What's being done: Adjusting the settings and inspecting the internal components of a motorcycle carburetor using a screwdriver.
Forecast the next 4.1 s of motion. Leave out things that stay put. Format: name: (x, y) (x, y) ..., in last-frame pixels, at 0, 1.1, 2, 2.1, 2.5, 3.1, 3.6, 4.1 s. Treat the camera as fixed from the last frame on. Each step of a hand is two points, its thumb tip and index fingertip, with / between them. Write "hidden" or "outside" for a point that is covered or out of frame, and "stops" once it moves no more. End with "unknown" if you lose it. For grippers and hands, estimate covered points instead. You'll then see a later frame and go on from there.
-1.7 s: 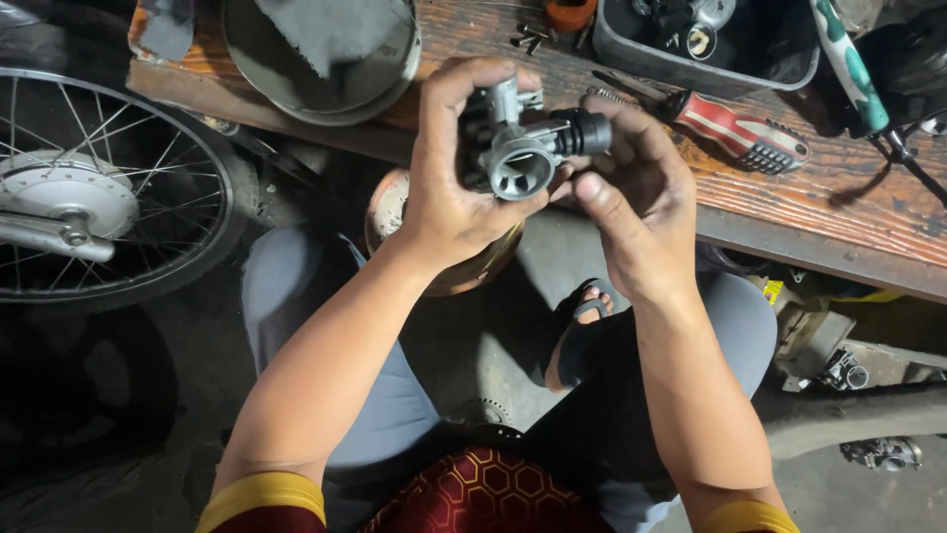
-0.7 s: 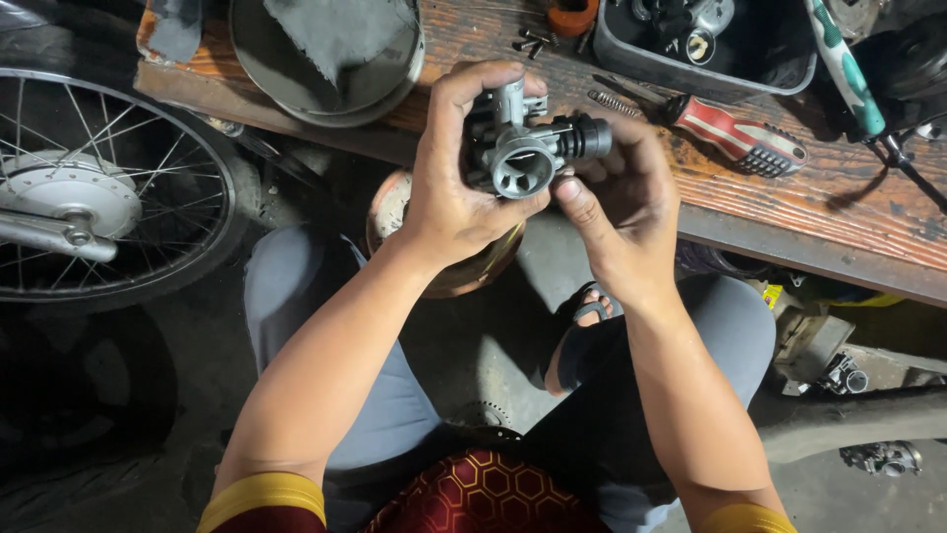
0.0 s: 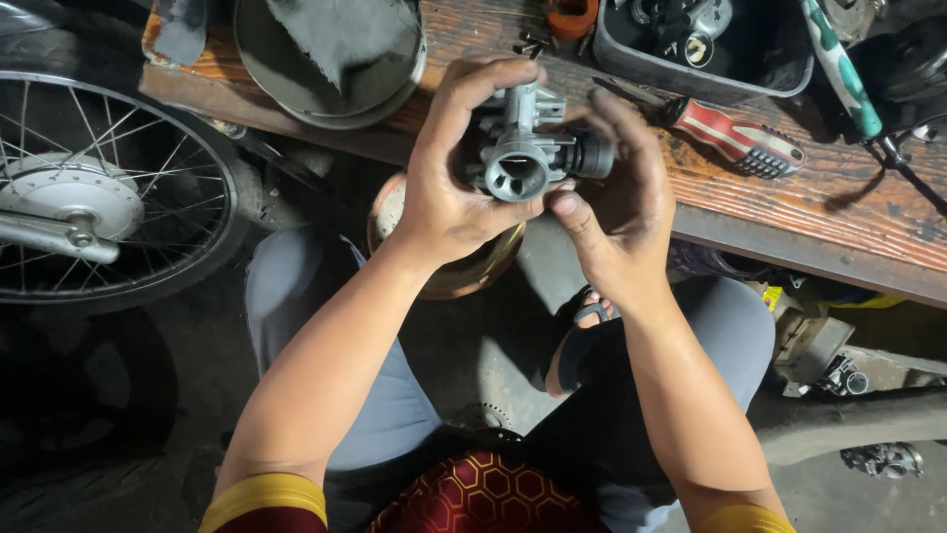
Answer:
silver carburetor with black cap: (527, 150) (547, 161) (556, 179) (560, 180) (562, 178) (565, 181) stops
left hand: (558, 197)/(531, 77) (564, 221)/(563, 87) (572, 215)/(573, 154) (565, 224)/(573, 156) (575, 209)/(576, 153) (579, 217)/(578, 155) (574, 211)/(575, 154) (582, 214)/(582, 159)
right hand: (559, 200)/(604, 101) (578, 203)/(624, 192) (609, 239)/(642, 173) (608, 221)/(625, 171) (614, 208)/(624, 169) (595, 207)/(620, 192) (598, 208)/(621, 198) (604, 211)/(619, 213)

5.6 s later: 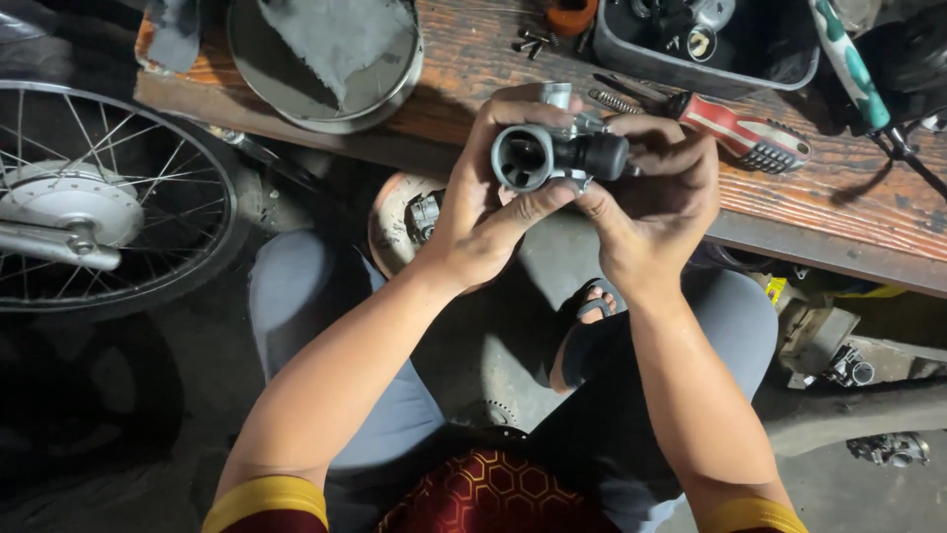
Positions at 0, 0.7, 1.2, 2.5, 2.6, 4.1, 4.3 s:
silver carburetor with black cap: (550, 151) (558, 173) (560, 179) (540, 136) (554, 141) (547, 165) (549, 166)
left hand: (565, 192)/(557, 124) (547, 200)/(577, 111) (535, 235)/(575, 111) (537, 180)/(523, 60) (561, 188)/(538, 61) (577, 194)/(558, 122) (584, 199)/(562, 128)
right hand: (579, 184)/(653, 177) (619, 218)/(625, 182) (597, 229)/(661, 182) (576, 208)/(644, 121) (580, 199)/(639, 124) (570, 187)/(580, 191) (574, 192)/(573, 161)

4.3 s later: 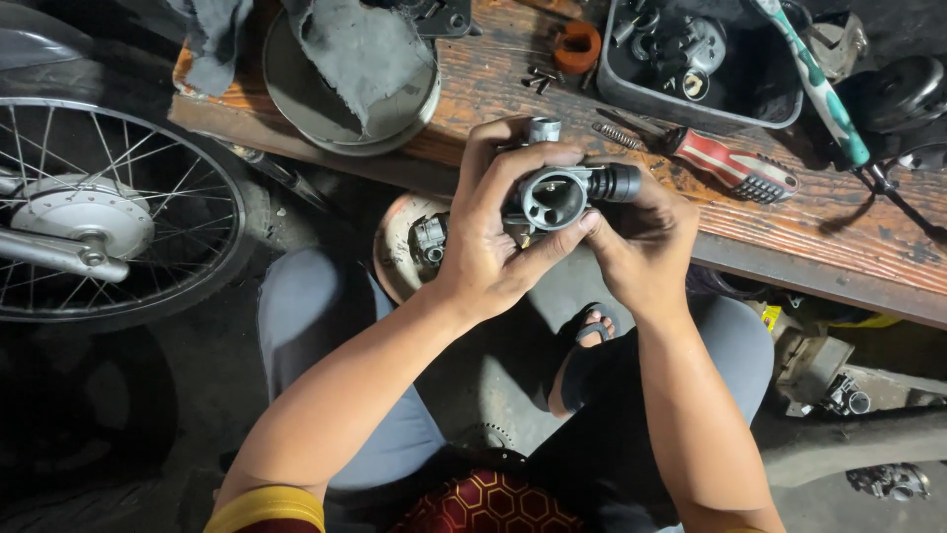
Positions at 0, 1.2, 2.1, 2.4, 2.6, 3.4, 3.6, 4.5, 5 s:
right hand: (579, 216)/(578, 188) (578, 217)/(584, 168) (579, 221)/(586, 179) (576, 212)/(596, 200) (571, 206)/(579, 201) (581, 227)/(610, 167) (584, 230)/(606, 169) (579, 217)/(591, 194) (574, 215)/(604, 188)

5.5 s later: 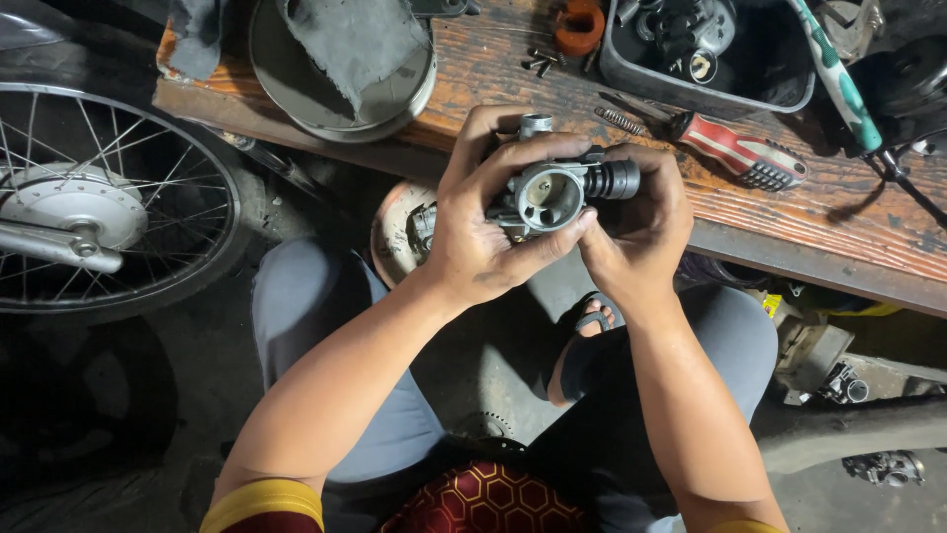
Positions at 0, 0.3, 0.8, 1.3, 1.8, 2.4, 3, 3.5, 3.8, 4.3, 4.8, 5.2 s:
silver carburetor with black cap: (552, 188) (550, 185) (548, 178) (547, 181) (549, 183) (550, 189) (536, 166) (533, 143) (525, 139) (528, 133) stops
stars-and-stripes handled screwdriver: (718, 142) (718, 142) (718, 142) (718, 142) (718, 142) (718, 142) (718, 142) (718, 141) (772, 163) (640, 219) (636, 207) (626, 213)
left hand: (583, 218)/(575, 145) (583, 211)/(571, 137) (584, 207)/(568, 132) (582, 211)/(571, 134) (583, 212)/(571, 138) (584, 224)/(576, 147) (573, 197)/(554, 133) (567, 169)/(546, 111) (561, 155)/(531, 112) (571, 151)/(528, 111) (565, 157)/(530, 110) (568, 148)/(532, 111)
right hand: (579, 208)/(607, 172) (579, 210)/(610, 139) (578, 202)/(604, 197) (575, 199)/(577, 184) (576, 208)/(591, 168) (583, 213)/(592, 194) (664, 161)/(678, 155) (716, 159)/(740, 130) (771, 187)/(825, 161) (634, 246)/(689, 237) (623, 240)/(675, 226) (614, 241)/(655, 244)

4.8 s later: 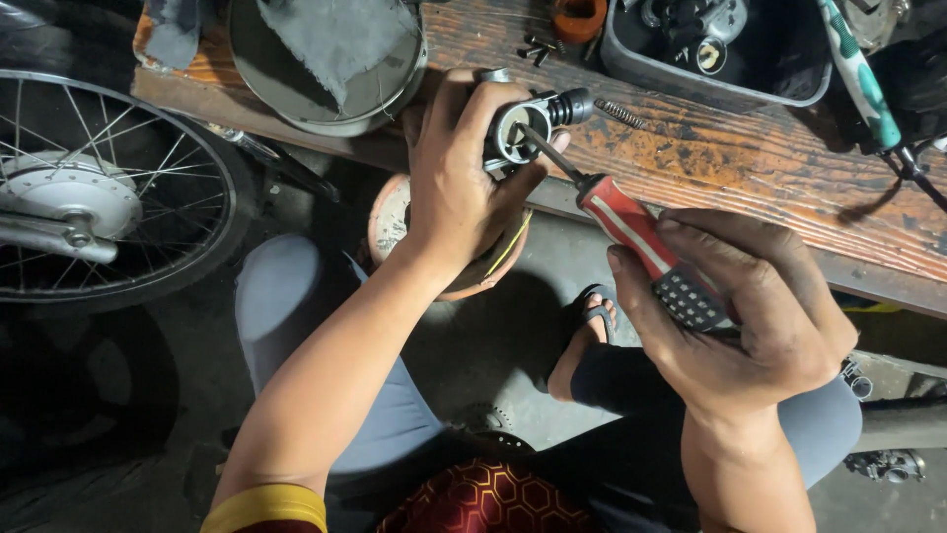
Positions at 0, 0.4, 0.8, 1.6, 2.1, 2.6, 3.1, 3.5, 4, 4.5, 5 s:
silver carburetor with black cap: (521, 127) (521, 127) (530, 136) (537, 140) (532, 137) (533, 138) (541, 142) (534, 139) (539, 134) (534, 127) (529, 129)
stars-and-stripes handled screwdriver: (624, 221) (612, 228) (626, 240) (639, 243) (628, 234) (630, 231) (646, 240) (639, 244) (659, 229) (641, 218) (675, 223)
left hand: (560, 153)/(523, 103) (563, 144)/(525, 104) (561, 156)/(542, 117) (557, 172)/(545, 115) (560, 162)/(541, 117) (558, 162)/(541, 116) (564, 171)/(549, 116) (559, 167)/(539, 109) (559, 166)/(542, 110) (564, 158)/(537, 113) (567, 158)/(536, 129)
right hand: (618, 244)/(673, 231) (609, 244)/(651, 250) (615, 273)/(687, 255) (623, 268)/(680, 250) (619, 246)/(658, 224) (625, 237)/(704, 254) (639, 256)/(697, 234) (637, 291)/(699, 226) (678, 259)/(755, 216) (647, 243)/(693, 226) (687, 254)/(722, 246)

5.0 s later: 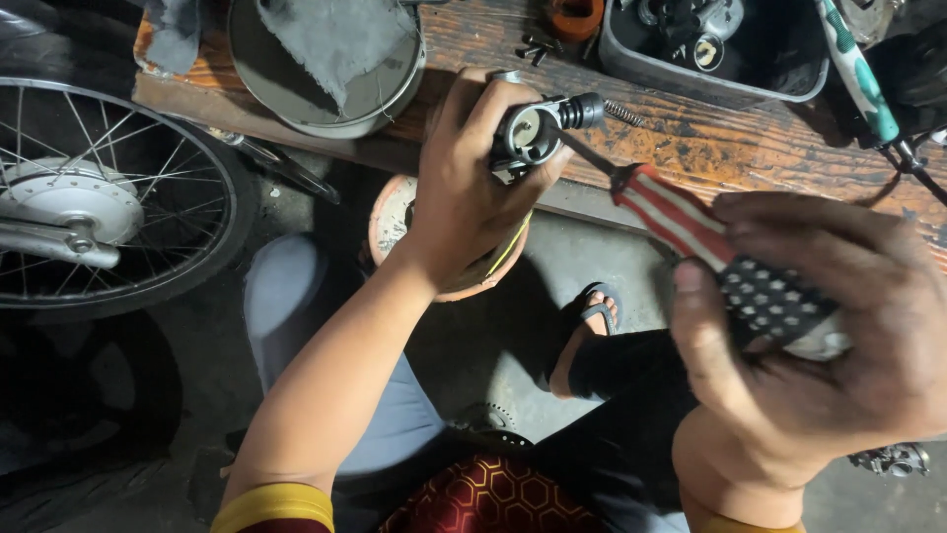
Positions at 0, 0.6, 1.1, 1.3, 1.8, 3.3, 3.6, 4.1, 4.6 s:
stars-and-stripes handled screwdriver: (678, 221) (755, 216) (742, 222) (738, 223) (730, 228) (667, 213) (661, 216) (640, 222) (623, 224)
left hand: (568, 157)/(536, 129) (547, 134)/(549, 122) (536, 117)/(551, 109) (527, 120)/(550, 114) (547, 150)/(542, 112) (553, 167)/(519, 120) (552, 166)/(521, 118) (558, 171)/(523, 122) (554, 173)/(516, 127)
right hand: (688, 250)/(724, 243) (784, 234)/(827, 247) (769, 244)/(821, 259) (766, 248)/(815, 258) (788, 223)/(820, 248) (786, 276)/(759, 222) (750, 286)/(752, 243) (700, 271)/(730, 249) (634, 238)/(678, 243)

